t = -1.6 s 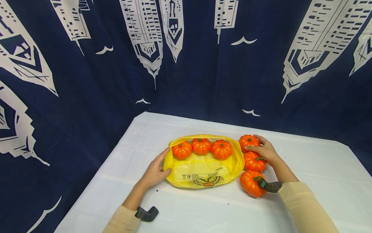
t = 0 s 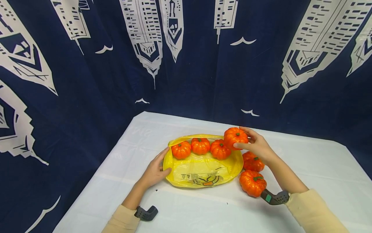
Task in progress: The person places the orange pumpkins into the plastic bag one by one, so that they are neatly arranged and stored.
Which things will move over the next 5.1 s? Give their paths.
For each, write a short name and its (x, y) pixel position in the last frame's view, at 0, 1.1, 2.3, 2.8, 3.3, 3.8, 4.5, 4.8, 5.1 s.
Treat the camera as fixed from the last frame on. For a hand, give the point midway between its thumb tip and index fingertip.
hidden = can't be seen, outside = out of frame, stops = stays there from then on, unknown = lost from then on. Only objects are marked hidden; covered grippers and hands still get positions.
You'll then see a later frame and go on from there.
orange pumpkin: (235, 138) (207, 155) (188, 165) (184, 167) (183, 168) stops
right hand: (241, 135) (212, 151) (192, 162) (188, 164) (187, 165) (186, 166) (192, 164) (200, 163) (209, 162)

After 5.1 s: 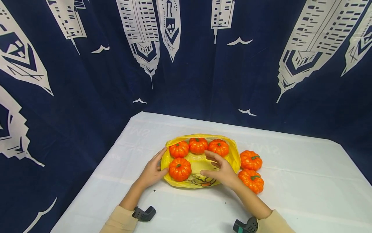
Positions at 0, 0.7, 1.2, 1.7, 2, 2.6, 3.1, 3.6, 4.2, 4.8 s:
right hand: (206, 161) (230, 155) (246, 151) (259, 150) (263, 150) (261, 154) (260, 157) (260, 158) (260, 157) (262, 155)

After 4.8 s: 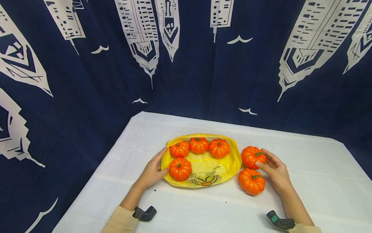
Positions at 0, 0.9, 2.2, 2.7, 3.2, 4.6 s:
orange pumpkin: (253, 158) (246, 154) (218, 153) (209, 156) (204, 159) (202, 165)
right hand: (263, 155) (255, 151) (227, 150) (218, 153) (213, 156) (210, 161)

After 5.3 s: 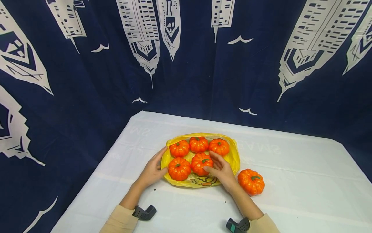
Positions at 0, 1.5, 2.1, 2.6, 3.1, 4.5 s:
right hand: (211, 159) (247, 149) (258, 156) (260, 162) (259, 170) (254, 177)

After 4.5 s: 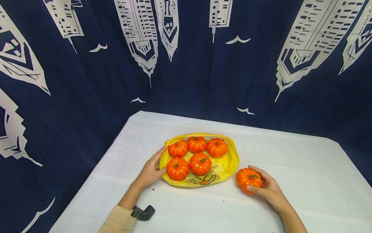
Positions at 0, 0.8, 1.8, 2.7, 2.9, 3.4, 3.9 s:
orange pumpkin: (249, 181) (244, 172) (225, 162) (222, 160) (222, 160) (222, 161) (221, 164)
right hand: (252, 176) (247, 167) (228, 155) (225, 153) (226, 153) (227, 155) (226, 157)

